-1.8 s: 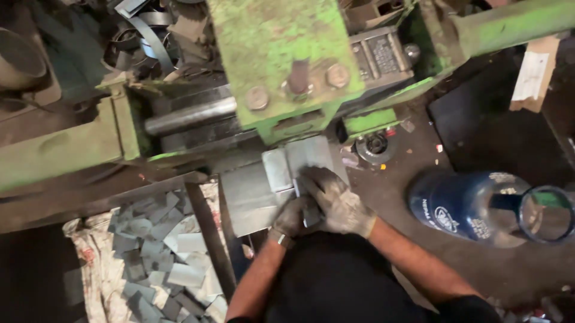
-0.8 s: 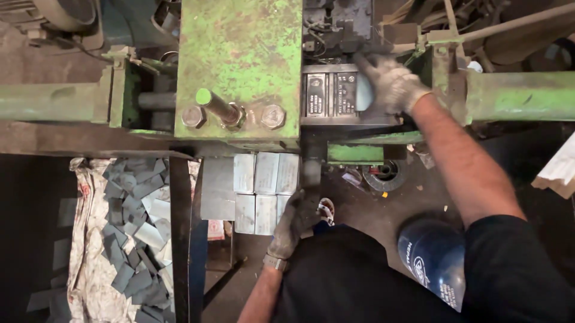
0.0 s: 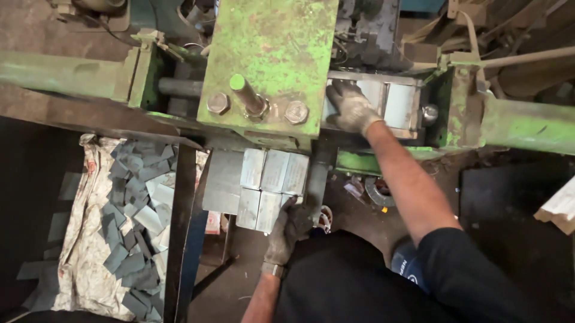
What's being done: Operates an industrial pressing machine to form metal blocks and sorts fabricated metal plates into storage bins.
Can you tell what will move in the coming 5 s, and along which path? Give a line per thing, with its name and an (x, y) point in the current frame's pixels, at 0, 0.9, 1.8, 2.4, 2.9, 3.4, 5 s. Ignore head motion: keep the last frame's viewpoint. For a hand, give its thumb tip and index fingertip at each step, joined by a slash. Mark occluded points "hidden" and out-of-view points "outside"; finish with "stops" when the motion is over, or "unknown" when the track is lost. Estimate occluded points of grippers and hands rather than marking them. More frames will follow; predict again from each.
grey rectangular metal plate: hidden hidden hidden hidden hidden (120, 251) (231, 253)
left hand: (282, 213)/(295, 199) (293, 208)/(308, 198) (258, 240)/(276, 222) (164, 281)/(165, 271) outside (118, 289)/(106, 291) (165, 258)/(159, 244)
right hand: (329, 121)/(329, 85) (394, 109)/(407, 90) (343, 192)/(344, 187) (333, 193)/(334, 184) (142, 263)/(109, 250) (134, 246)/(120, 253) (235, 267)/(243, 256)

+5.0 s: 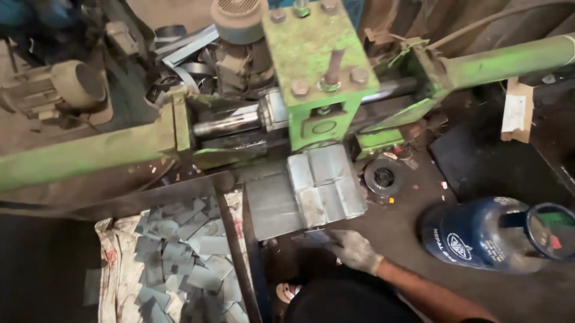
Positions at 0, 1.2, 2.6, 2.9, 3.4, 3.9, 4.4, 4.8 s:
grey rectangular metal plate: (278, 108) (278, 108) (230, 108) (234, 106) (263, 139) (307, 203) stops
grey rectangular metal plate: (316, 238) (339, 207) (205, 246) (216, 242) (232, 198) (291, 211) (288, 209) (287, 207)
left hand: (224, 307)/(213, 294) (301, 219)/(324, 197) (205, 245)/(212, 236) (216, 242)/(224, 232) (234, 207)/(241, 200) (297, 214)/(289, 203) (293, 211)/(287, 202) (287, 209)/(290, 199)
right hand: (327, 246)/(327, 238) (360, 225)/(355, 203) (212, 119)/(231, 107) (216, 115)/(232, 109) (269, 142)/(268, 122) (313, 196)/(315, 184) (306, 216)/(307, 189) (298, 214)/(304, 188)

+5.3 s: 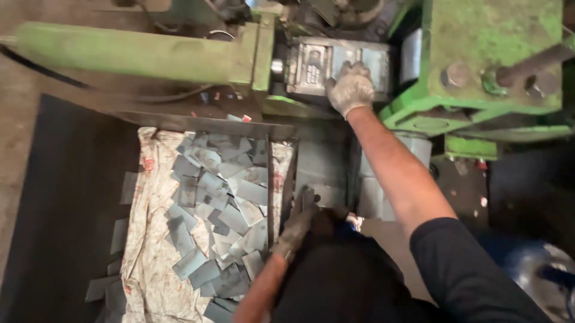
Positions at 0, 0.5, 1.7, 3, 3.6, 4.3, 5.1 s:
grey rectangular metal plate: (376, 68) (376, 68) (376, 68) (442, 192) (422, 184) (414, 189) hidden
grey rectangular metal plate: (345, 61) (346, 65) (392, 185) (392, 185) (392, 185) hidden hidden
grey rectangular metal plate: (306, 199) (311, 190) (347, 188) (332, 190) (338, 190) (324, 174) (306, 49)
left hand: (317, 207)/(306, 186) (321, 197)/(318, 186) (356, 195)/(346, 182) (333, 205)/(345, 197) (346, 199)/(341, 185) (331, 177)/(334, 157) (265, 179)/(273, 169)
right hand: (328, 81)/(347, 68) (359, 88)/(365, 65) (395, 195)/(404, 178) (439, 205)/(442, 196) (423, 196)/(429, 189) (329, 203)/(322, 150) (308, 76)/(300, 12)

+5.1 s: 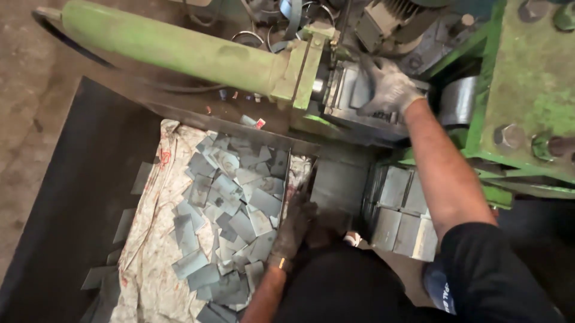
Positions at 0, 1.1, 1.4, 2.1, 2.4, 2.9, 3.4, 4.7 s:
left hand: (297, 205)/(304, 196) (305, 207)/(310, 201) (297, 200)/(305, 203) (298, 214)/(303, 203) (318, 222)/(324, 211) (337, 240)/(325, 232) (336, 282)/(322, 277) outside
right hand: (362, 116)/(366, 55) (399, 94)/(400, 83) (372, 97)/(378, 76) (357, 100)/(377, 79) (366, 133)/(380, 114) (495, 213)/(497, 203) (480, 194)/(482, 192) (222, 307)/(207, 277)

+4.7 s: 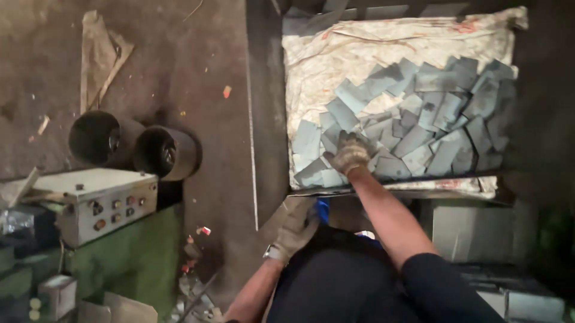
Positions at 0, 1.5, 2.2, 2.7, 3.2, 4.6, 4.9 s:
small bunch of grey metal plates: (349, 142) (361, 181) (480, 302) (370, 222) (309, 246) hidden hidden
left hand: (315, 215)/(314, 197) (363, 195)/(358, 168) (478, 322)/(479, 301) (375, 228)/(363, 232) (326, 243)/(320, 243) (396, 227)/(396, 216) (387, 220)/(385, 210)
right hand: (324, 158)/(343, 133) (373, 206)/(374, 185) outside outside outside outside outside

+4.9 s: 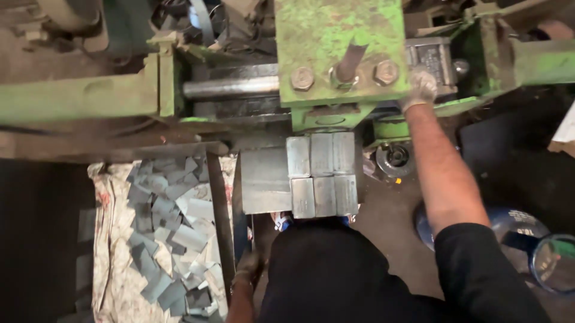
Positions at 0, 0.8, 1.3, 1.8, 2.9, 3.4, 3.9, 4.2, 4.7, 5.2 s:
grey rectangular metal plate: hidden hidden hidden hidden (327, 164) (296, 162) (295, 159) stops
grey rectangular metal plate: (417, 65) (326, 158) (317, 152) stops
small bunch of grey metal plates: hidden (274, 170) (274, 170) (264, 171) (270, 167) (267, 167) (271, 164) (279, 168) (394, 170) (424, 55)
left hand: (264, 251)/(259, 249) (282, 175)/(273, 158) (282, 175)/(272, 159) (270, 177)/(260, 160) (274, 171)/(271, 159) (274, 170)/(272, 154) (276, 170)/(273, 152) (288, 170)/(290, 163) (378, 168)/(383, 157) (358, 186)/(347, 170)
right hand: (395, 76)/(402, 74) (337, 171)/(337, 156) (316, 178)/(325, 155) (365, 124)/(377, 111) (332, 172)/(338, 156) (297, 170)/(302, 154) (288, 180)/(301, 150) (295, 201)/(298, 156) (394, 181)/(392, 132) (424, 79)/(415, 27)

